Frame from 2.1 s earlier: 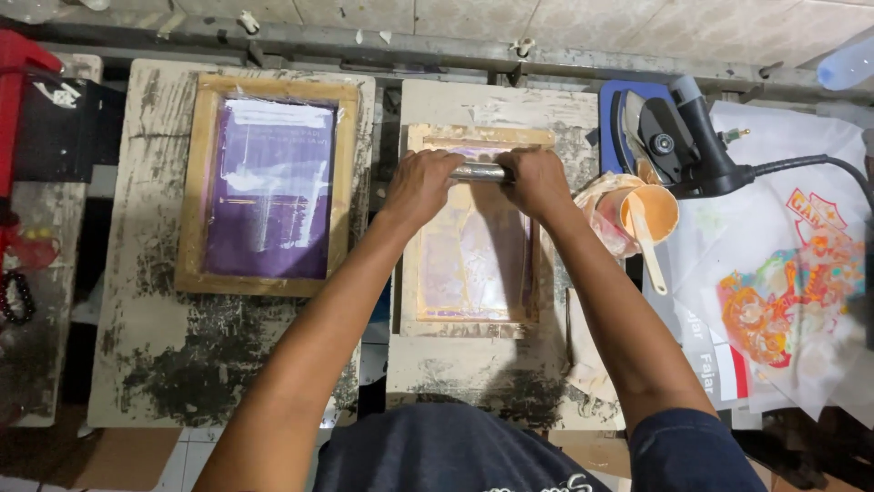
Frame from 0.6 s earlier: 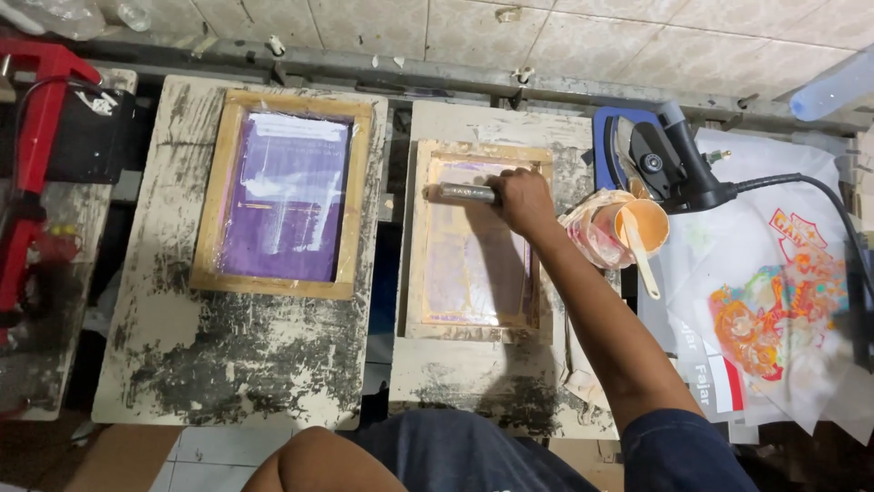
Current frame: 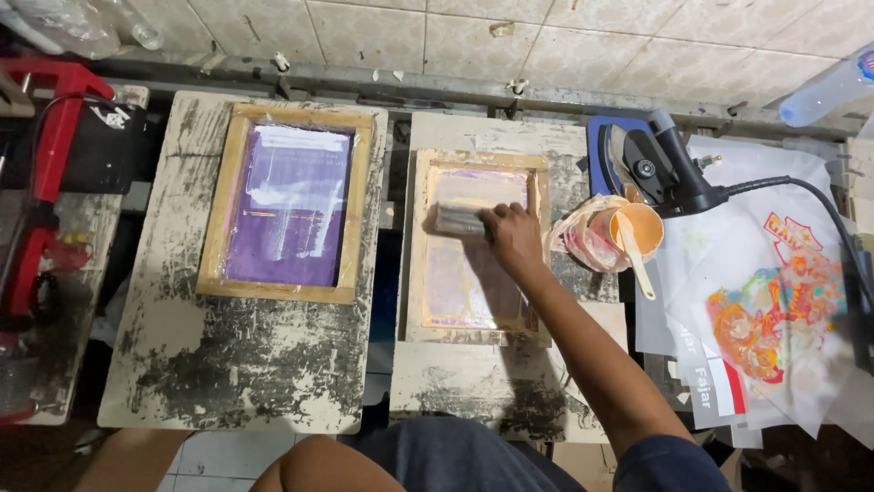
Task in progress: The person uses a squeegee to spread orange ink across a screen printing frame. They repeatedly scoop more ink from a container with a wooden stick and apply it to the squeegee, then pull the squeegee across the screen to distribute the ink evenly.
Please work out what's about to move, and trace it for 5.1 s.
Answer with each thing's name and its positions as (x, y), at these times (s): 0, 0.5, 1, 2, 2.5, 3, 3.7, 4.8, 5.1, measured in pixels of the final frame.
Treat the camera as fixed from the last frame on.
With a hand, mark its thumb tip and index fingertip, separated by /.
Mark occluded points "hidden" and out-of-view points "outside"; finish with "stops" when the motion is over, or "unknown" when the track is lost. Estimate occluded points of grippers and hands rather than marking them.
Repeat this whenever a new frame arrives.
metal-handled squeegee: (470, 221) (472, 198) (470, 207) (476, 226) (472, 214) (473, 238) (471, 190) (477, 199) (468, 196)
right hand: (489, 226)/(482, 216) (497, 207)/(494, 196) (491, 218)/(484, 207) (499, 234)/(493, 222) (495, 229)/(492, 217) (499, 249)/(496, 238) (498, 203)/(498, 198) (501, 215)/(498, 203) (496, 212)/(494, 204)

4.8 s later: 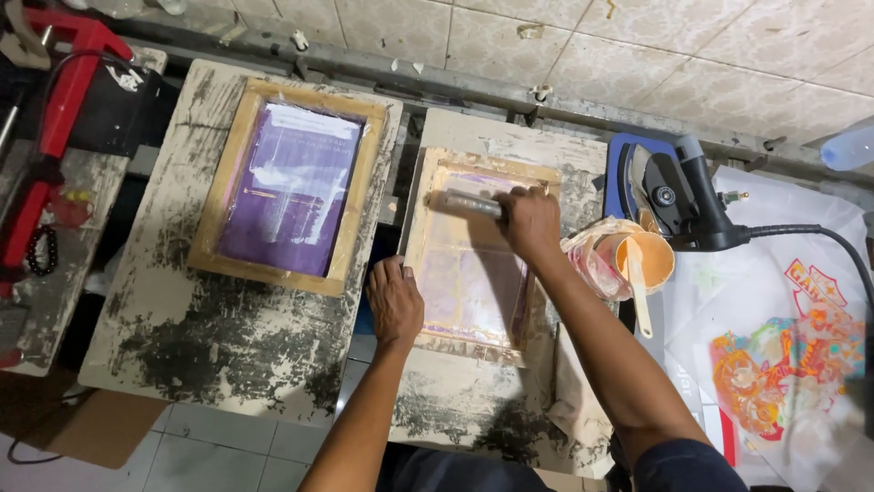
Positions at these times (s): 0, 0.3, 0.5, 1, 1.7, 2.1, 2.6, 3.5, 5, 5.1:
metal-handled squeegee: (479, 205) (471, 201) (467, 250) (470, 242) (467, 242) (472, 218) (477, 190) (471, 251) (479, 188) (479, 192)
right hand: (502, 224)/(500, 212) (498, 221)/(498, 212) (497, 264)/(496, 255) (482, 251)/(482, 246) (498, 257)/(500, 250) (491, 225)/(491, 222) (502, 210)/(506, 203) (495, 254)/(493, 251) (504, 204)/(504, 198) (503, 208)/(505, 203)

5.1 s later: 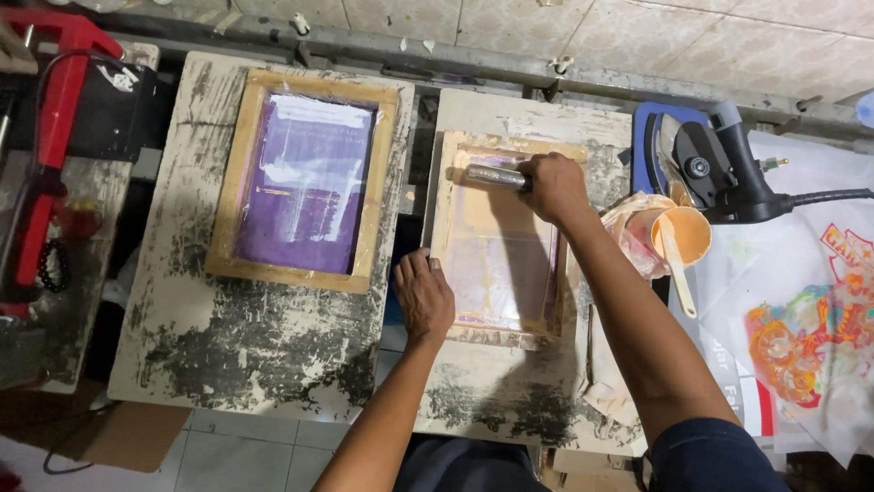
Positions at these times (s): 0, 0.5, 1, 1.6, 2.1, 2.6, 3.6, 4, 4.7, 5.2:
metal-handled squeegee: (500, 176) (500, 215) (497, 220) (496, 234) (494, 242) (499, 185) (498, 218) (490, 233) (525, 236) (541, 219)
left hand: (430, 259)/(428, 251) (428, 259)/(428, 251) (427, 259)/(427, 252) (426, 258)/(427, 252) (426, 260)/(427, 253) (427, 263)/(427, 255) (427, 261)/(426, 254) (426, 262)/(425, 255) (437, 281)/(427, 265) (437, 280)/(428, 262)
right hand: (526, 192)/(528, 187) (527, 231)/(526, 220) (522, 232)/(517, 223) (524, 251)/(525, 243) (518, 248)/(512, 241) (524, 201)/(524, 196) (522, 230)/(523, 222) (515, 242)/(516, 238) (532, 272)/(537, 256) (546, 256)/(551, 237)

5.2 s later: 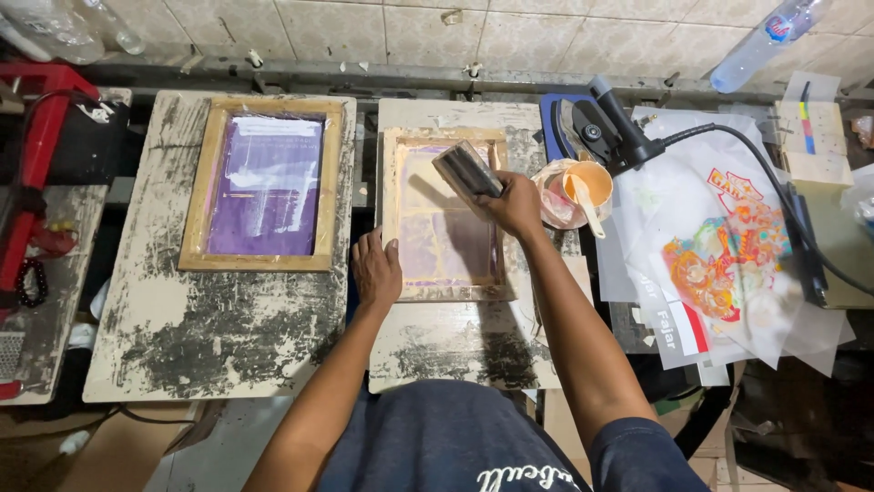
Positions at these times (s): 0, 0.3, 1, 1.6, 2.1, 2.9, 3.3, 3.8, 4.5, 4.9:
metal-handled squeegee: (468, 174) (450, 167) (442, 206) (445, 204) (442, 208) (440, 180) (441, 199) (442, 206) (443, 204) (437, 182)
right hand: (478, 204)/(481, 189) (468, 189)/(465, 177) (461, 207)/(454, 200) (467, 215)/(467, 209) (465, 210)/(457, 200) (463, 189)/(457, 180) (466, 206)/(467, 199) (470, 215)/(470, 205) (467, 208)/(464, 199) (465, 195)/(466, 187)

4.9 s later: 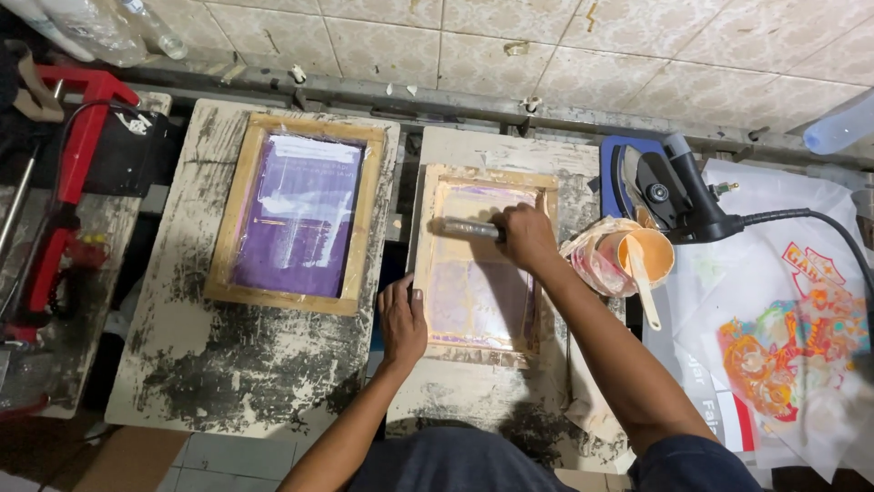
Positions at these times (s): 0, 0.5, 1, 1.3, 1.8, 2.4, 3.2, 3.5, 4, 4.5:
metal-handled squeegee: (475, 230) (476, 231) (477, 203) (476, 253) (476, 251) (469, 231) (476, 263) (473, 209) (474, 240) (478, 228)
right hand: (504, 247)/(506, 239) (496, 244)/(489, 231) (502, 222)/(500, 210) (502, 261)/(500, 253) (495, 254)/(487, 247) (496, 243)/(498, 238) (502, 268)/(495, 258) (496, 222)/(494, 213) (497, 252)/(491, 240) (503, 245)/(498, 230)

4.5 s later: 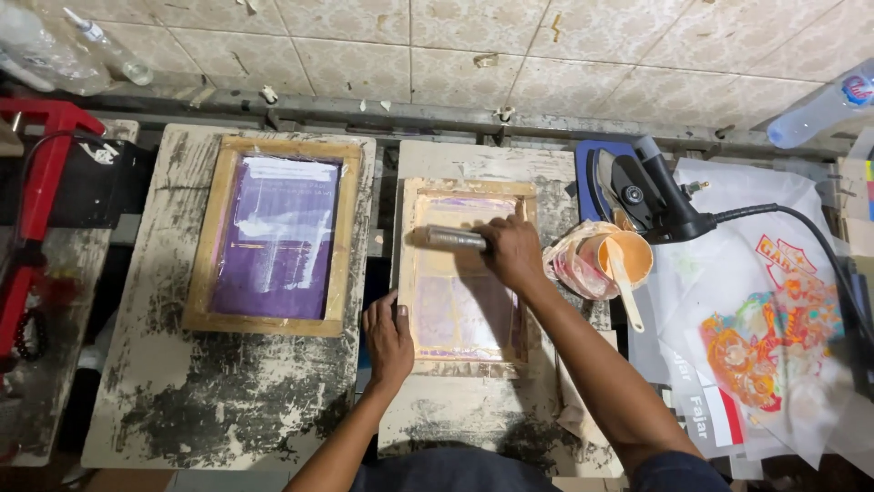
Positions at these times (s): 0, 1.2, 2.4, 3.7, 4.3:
metal-handled squeegee: (460, 239) (465, 275) (462, 282) (463, 267) (458, 286)
right hand: (486, 254)/(481, 240) (490, 281)/(481, 268) (486, 285)/(475, 274) (491, 272)/(488, 266) (488, 294)/(485, 288)

